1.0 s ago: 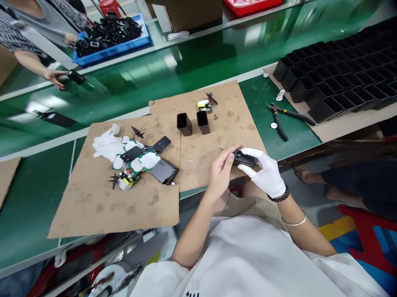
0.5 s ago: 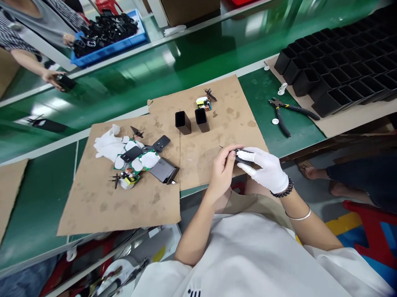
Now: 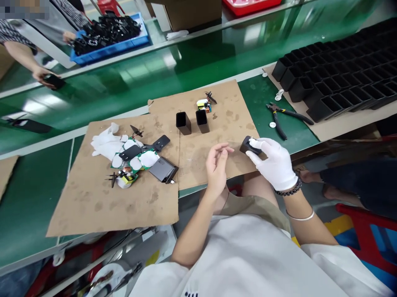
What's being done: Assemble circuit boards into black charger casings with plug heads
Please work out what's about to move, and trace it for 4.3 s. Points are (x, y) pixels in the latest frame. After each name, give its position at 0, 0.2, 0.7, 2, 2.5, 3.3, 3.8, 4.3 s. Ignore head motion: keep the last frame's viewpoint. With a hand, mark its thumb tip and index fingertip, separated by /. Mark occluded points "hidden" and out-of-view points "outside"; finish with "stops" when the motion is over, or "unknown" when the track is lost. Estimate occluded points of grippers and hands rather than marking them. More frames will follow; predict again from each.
black charger with plug head: (251, 147) (251, 146) (234, 130) (179, 64) stops
black charger casing: (202, 121) (202, 121) (202, 121) (202, 121) (210, 124) (241, 163) (235, 179) (239, 169)
circuit board with plug head: (205, 104) (205, 104) (205, 104) hidden (235, 107) (275, 159) (302, 160) (270, 186)
left hand: (226, 148)/(228, 146) (226, 149)/(227, 147) (228, 151)/(230, 149) (224, 152)/(226, 147) (212, 136)/(213, 132) (247, 172)/(239, 149) (269, 196)/(234, 168) (239, 175)/(231, 171)
right hand: (247, 150)/(248, 142) (257, 141)/(252, 136) (263, 129)/(242, 132) (188, 107)/(196, 104) (235, 104)/(237, 102) (273, 175)/(290, 153) (310, 176)/(318, 149) (249, 205)/(303, 200)

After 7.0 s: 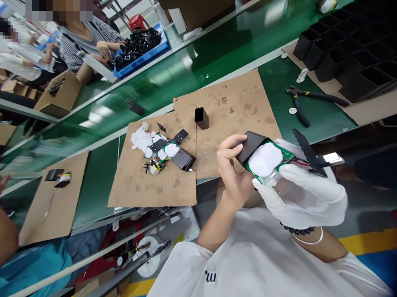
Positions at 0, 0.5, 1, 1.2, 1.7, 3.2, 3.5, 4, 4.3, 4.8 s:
circuit board with plug head: hidden (265, 156) (262, 153) (261, 152) (261, 152) (252, 142) (253, 136) (248, 141) hidden hidden
left hand: (258, 158)/(245, 152) (257, 156)/(244, 150) (252, 153)/(242, 150) (253, 153)/(243, 151) (253, 153)/(243, 150) (261, 155)/(240, 148) (258, 153)/(242, 143) (254, 154)/(243, 141) (255, 156)/(241, 147) (250, 158)/(239, 146)

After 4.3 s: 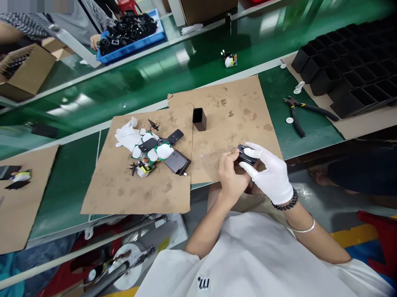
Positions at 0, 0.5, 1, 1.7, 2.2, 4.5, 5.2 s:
black charger casing: (246, 156) (247, 156) (257, 144) (250, 149) (264, 138) (166, 72) (166, 72)
circuit board with plug head: (230, 60) (230, 60) (230, 60) (230, 60) (230, 60) (129, 100) (247, 108)
left hand: (254, 163)/(241, 154) (249, 164)/(239, 152) (239, 159)/(231, 148) (246, 153)/(247, 139) (234, 148)/(233, 142) (237, 156)/(239, 152) (237, 154)/(243, 155)
right hand: (243, 160)/(242, 150) (245, 159)/(241, 151) (253, 150)/(251, 144) (250, 152)/(248, 142) (274, 134)/(263, 133) (133, 110)/(139, 106) (251, 98)/(245, 104)

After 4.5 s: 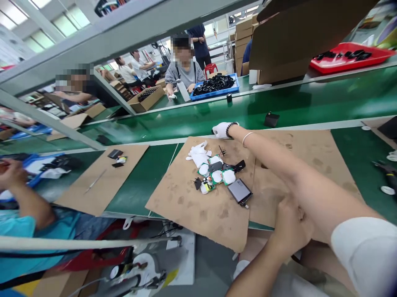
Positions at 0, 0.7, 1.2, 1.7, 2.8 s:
black charger casing: (308, 170) (308, 170) (308, 170) (311, 174) outside
circuit board with plug head: (216, 131) (343, 170) (332, 167) (326, 168) outside
left hand: (312, 211)/(317, 208) (316, 210)/(325, 215) (306, 197)/(318, 185) (287, 175)/(295, 164) (372, 249)/(337, 198)
right hand: (211, 137)/(214, 135) (342, 157)/(326, 159) (333, 178)/(318, 173) (333, 183)/(321, 179) outside/(388, 166)

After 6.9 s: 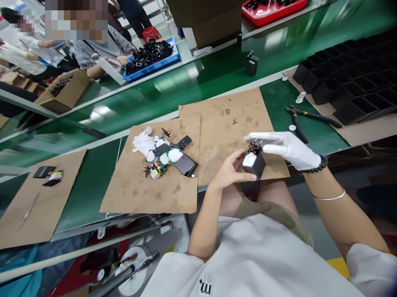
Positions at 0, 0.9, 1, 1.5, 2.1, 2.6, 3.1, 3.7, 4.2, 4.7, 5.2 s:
black charger casing: (254, 164) (247, 154) (244, 154) (245, 150) (240, 160) (242, 161) (249, 147) (249, 140) (237, 133) (238, 65) (219, 75)
left hand: (259, 179)/(254, 150) (254, 160)/(245, 150) (252, 159)/(243, 151) (244, 166)/(238, 152) (244, 168)/(242, 154) (242, 165)/(244, 152) (229, 158)/(228, 144) (234, 161)/(235, 155) (233, 160)/(237, 155) (235, 160)/(239, 160) (234, 160)/(238, 160)
right hand: (258, 148)/(247, 136) (251, 153)/(252, 148) (248, 155)/(247, 149) (250, 159)/(242, 150) (242, 169)/(242, 149) (243, 169)/(238, 159) (250, 156)/(244, 148) (259, 142)/(250, 142) (258, 138)/(235, 139) (239, 78)/(243, 68) (228, 80)/(239, 62)

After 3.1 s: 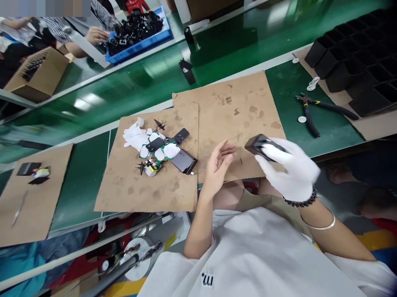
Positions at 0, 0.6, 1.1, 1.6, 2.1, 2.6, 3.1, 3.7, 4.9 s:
black charger casing: (259, 146) (266, 142) (250, 133) (243, 41) (220, 55) stops
left hand: (232, 156)/(230, 139) (237, 158)/(238, 151) (236, 158)/(241, 151) (238, 157)/(242, 156) (237, 157)/(241, 157) (239, 159)/(243, 155) (241, 159)/(239, 156) stops
right hand: (256, 153)/(249, 144) (270, 139)/(257, 139) (268, 134)/(241, 135) (241, 60)/(247, 47) (229, 63)/(242, 41) (245, 137)/(238, 123) (252, 147)/(248, 136) (392, 97)/outside (374, 100)/(387, 90)

